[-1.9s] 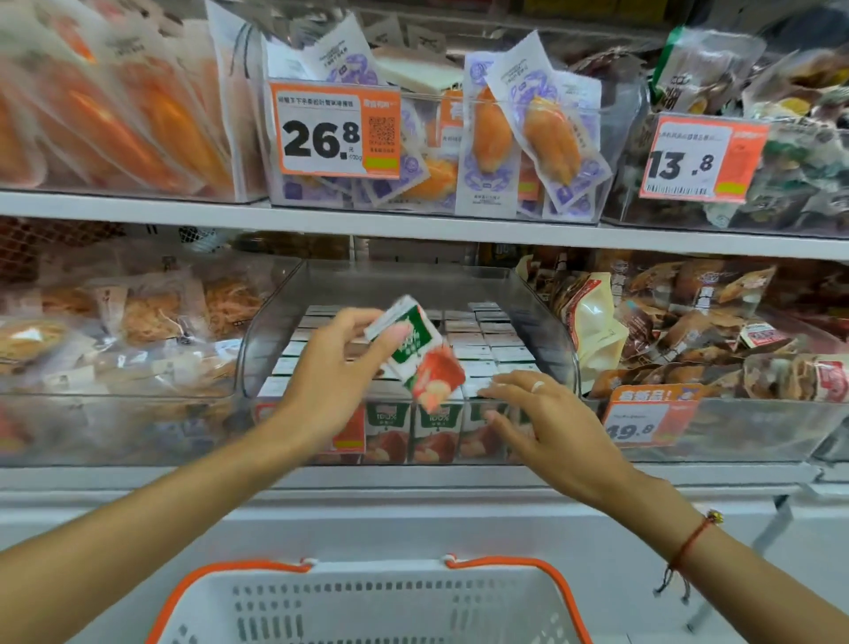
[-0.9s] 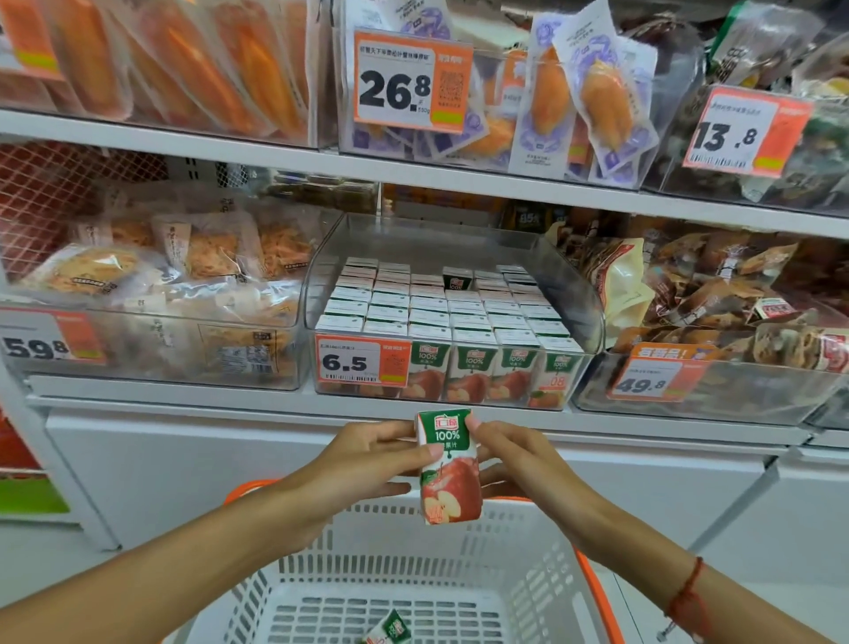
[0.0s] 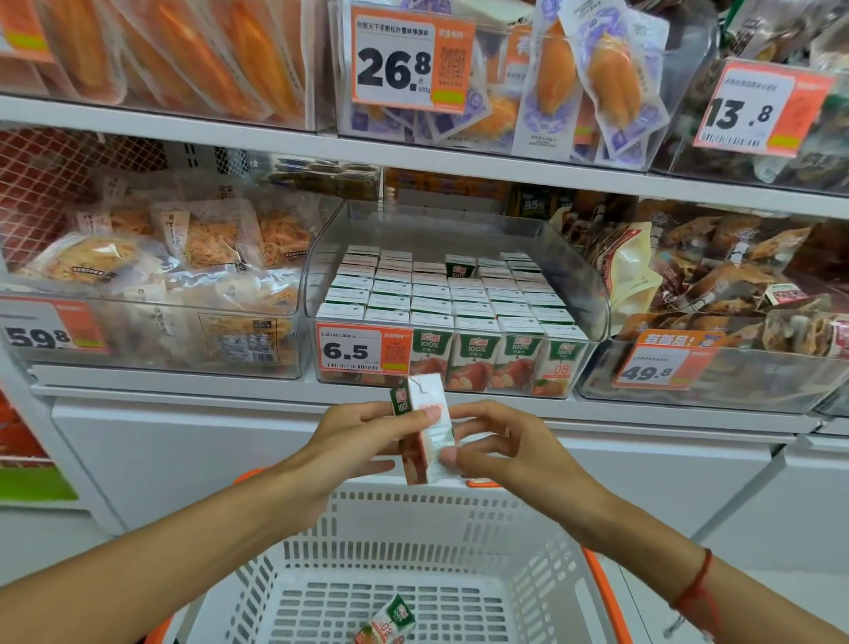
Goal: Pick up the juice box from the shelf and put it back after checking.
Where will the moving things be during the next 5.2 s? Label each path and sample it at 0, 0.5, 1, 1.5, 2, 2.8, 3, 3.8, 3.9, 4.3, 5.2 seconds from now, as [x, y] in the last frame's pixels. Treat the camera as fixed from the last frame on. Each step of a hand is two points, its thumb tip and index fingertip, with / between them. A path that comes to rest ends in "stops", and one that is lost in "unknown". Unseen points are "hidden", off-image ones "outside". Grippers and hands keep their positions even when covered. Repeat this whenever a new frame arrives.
green and white apple juice box: [424, 429] [440, 412] [442, 418] [440, 428] [446, 394] [443, 425] [451, 409] [463, 440] [467, 425] [466, 396] [485, 313]
left hand: [438, 409]/[437, 413] [437, 388]/[441, 383] [431, 401]/[433, 393] [451, 407]/[445, 410] [460, 437]/[442, 358] [461, 415]/[458, 375] [449, 398]/[463, 400] [463, 401]/[452, 469] [466, 407]/[466, 441] [489, 469]/[451, 341] [469, 310]/[473, 322]
right hand: [438, 459]/[437, 417] [442, 453]/[437, 418] [466, 419]/[447, 425] [436, 445]/[453, 423] [471, 418]/[460, 376] [447, 486]/[453, 361] [463, 437]/[469, 359] [489, 392]/[466, 445] [487, 389]/[459, 433] [482, 421]/[468, 387] [496, 353]/[495, 306]

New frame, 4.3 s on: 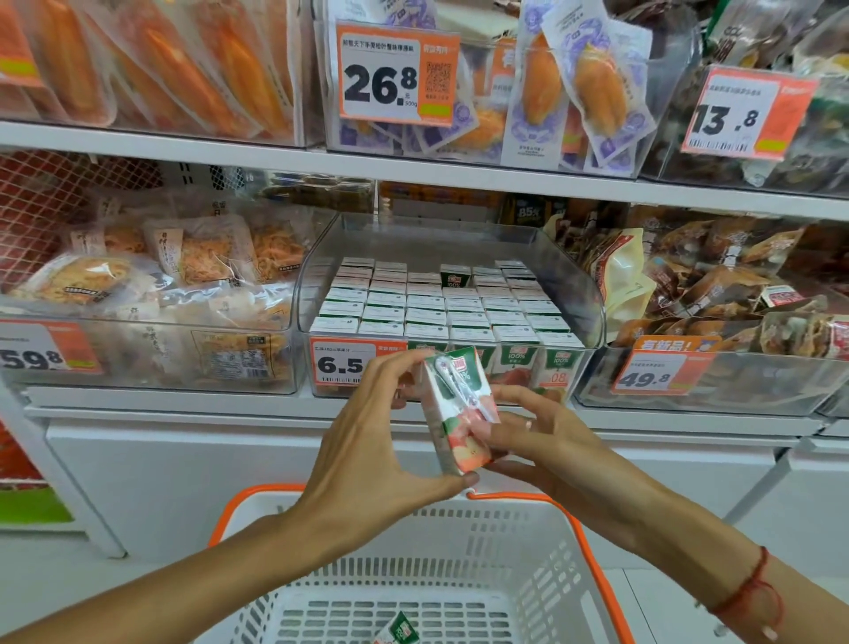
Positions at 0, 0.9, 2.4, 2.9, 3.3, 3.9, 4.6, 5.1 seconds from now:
green and white apple juice box: [458, 410] [476, 325] [457, 274] [458, 282] stops
green and white apple juice box: [455, 276] [455, 276] [455, 276] [454, 274] [453, 230] [435, 451] [451, 451] [435, 433]
left hand: [484, 483]/[443, 354] [460, 322]/[465, 332] [461, 275]/[459, 273] [457, 277]/[455, 265] [450, 210]/[445, 196] [424, 391]/[425, 389] [439, 437]/[440, 425] [420, 416]/[422, 407]
right hand: [475, 434]/[462, 399] [490, 364]/[486, 316] [535, 331]/[520, 335] [517, 349]/[521, 337] [516, 351]/[521, 340] [445, 423]/[427, 440] [474, 399]/[455, 424] [431, 467]/[447, 415]

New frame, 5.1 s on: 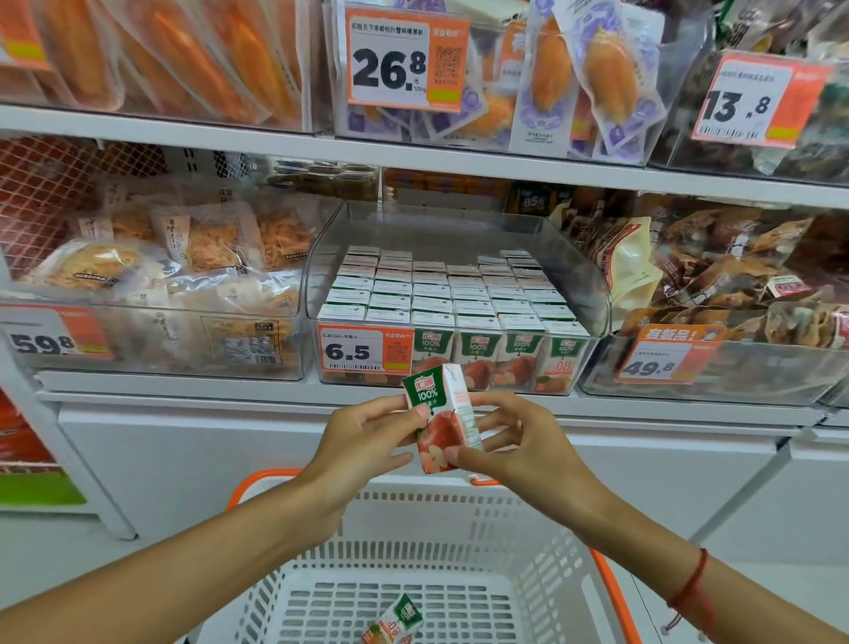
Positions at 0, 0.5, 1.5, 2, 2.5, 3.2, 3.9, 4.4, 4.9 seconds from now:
green and white apple juice box: [442, 418] [459, 439] [439, 408] [438, 413] [436, 404] [450, 383] [442, 407] [450, 460] [442, 413]
left hand: [428, 401]/[429, 393] [459, 419]/[462, 411] [435, 395]/[437, 393] [440, 397]/[441, 407] [431, 392]/[431, 386] [434, 416]/[444, 354] [431, 385]/[427, 354] [437, 426]/[438, 435] [425, 395]/[416, 384]
right hand: [438, 451]/[454, 400] [468, 394]/[468, 401] [453, 416]/[447, 401] [424, 463]/[451, 417] [436, 435]/[446, 413] [469, 411]/[469, 362] [465, 417]/[456, 361] [457, 429]/[447, 444] [449, 437]/[452, 418]

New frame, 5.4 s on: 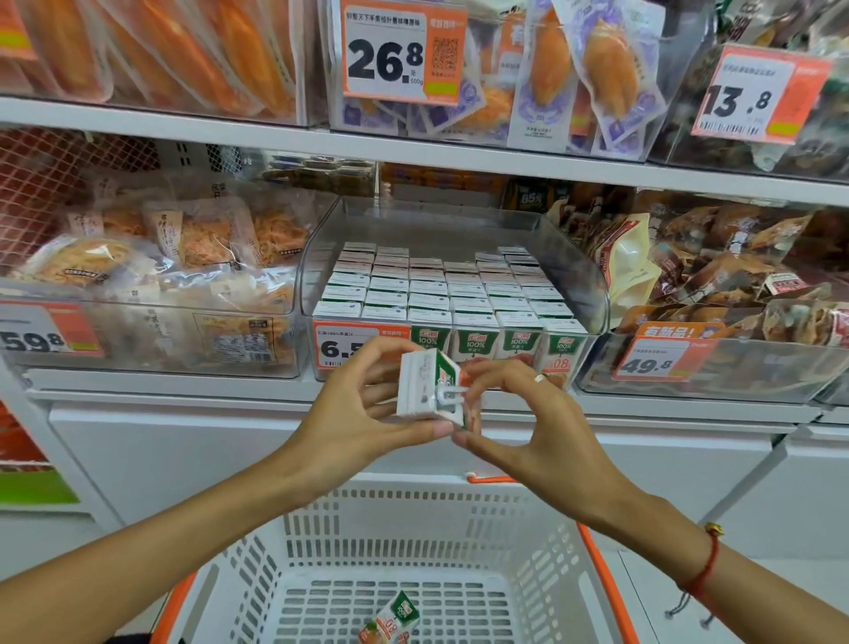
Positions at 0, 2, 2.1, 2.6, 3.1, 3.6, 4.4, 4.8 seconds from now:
green and white apple juice box: [431, 389] hidden [456, 261] stops
green and white apple juice box: [517, 341] [517, 341] [517, 341] [517, 341] [517, 341] [525, 321] [448, 427] [469, 430]
right hand: [452, 435]/[467, 401] [525, 347]/[522, 320] [525, 348]/[523, 320] [543, 361]/[538, 321] [606, 368]/[596, 323] [594, 371]/[591, 333] [445, 415]/[433, 402] [490, 384]/[459, 392]

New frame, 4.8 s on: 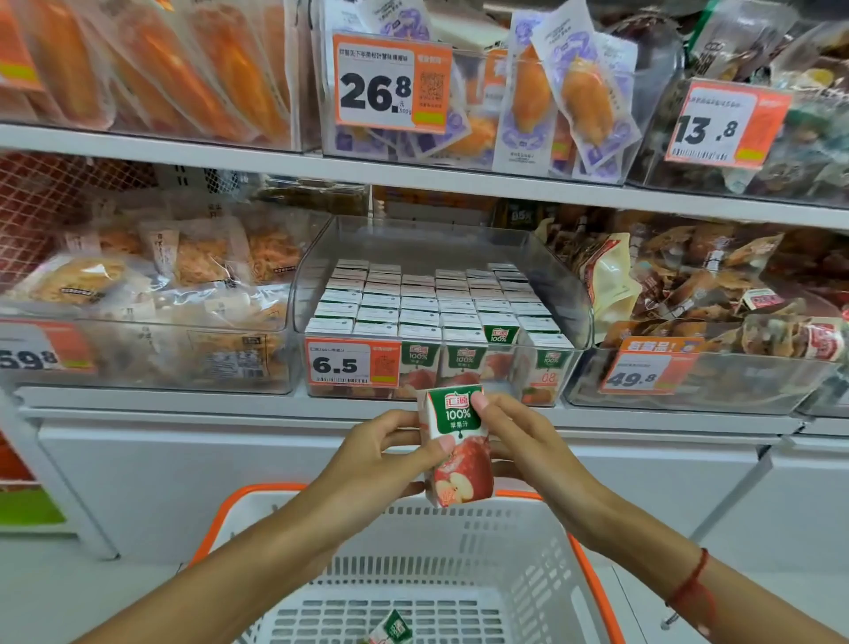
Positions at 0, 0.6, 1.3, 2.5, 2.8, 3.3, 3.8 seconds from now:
green and white apple juice box: [456, 445] [432, 413] [433, 417] [449, 414] [473, 421] [467, 392] [471, 433]
left hand: [448, 429]/[448, 414] [423, 405]/[436, 395] [437, 405]/[439, 387] [452, 427]/[442, 390] [466, 451]/[469, 397] [457, 431]/[458, 362] [457, 418]/[450, 365]
right hand: [477, 399]/[448, 407] [444, 443]/[442, 402] [443, 444]/[440, 410] [479, 424]/[456, 390] [488, 439]/[481, 397] [489, 427]/[496, 345] [491, 496]/[480, 357]

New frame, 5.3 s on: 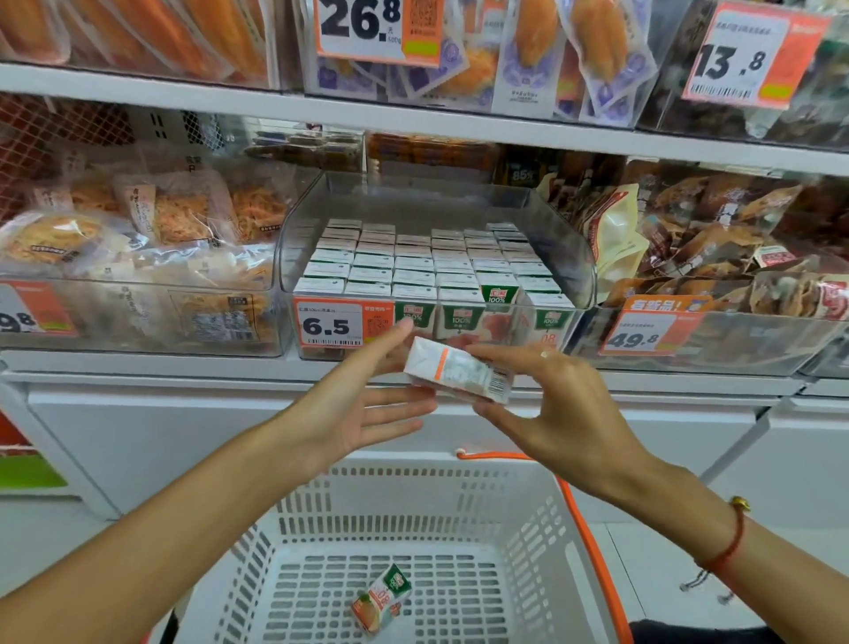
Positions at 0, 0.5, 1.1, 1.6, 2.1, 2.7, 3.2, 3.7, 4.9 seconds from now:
green and white apple juice box: [458, 372] [448, 294] [507, 267] [505, 325] stops
green and white apple juice box: [497, 300] [497, 300] [497, 300] [497, 300] [497, 300] [503, 282] [513, 236] [424, 382] [423, 401]
left hand: [419, 330]/[427, 360] [428, 286]/[418, 292] [505, 260]/[512, 234] [511, 299]/[513, 283] [500, 281]/[498, 271] [505, 287]/[483, 280] [510, 214]/[500, 199] [395, 332]/[405, 338] [415, 379]/[408, 375]
right hand: [472, 403]/[463, 343] [543, 331]/[547, 284] [600, 330]/[606, 296] [602, 336]/[605, 299] [618, 333]/[634, 283] [597, 354]/[634, 279] [590, 348]/[628, 279] [469, 340]/[433, 360] [421, 427]/[434, 366]

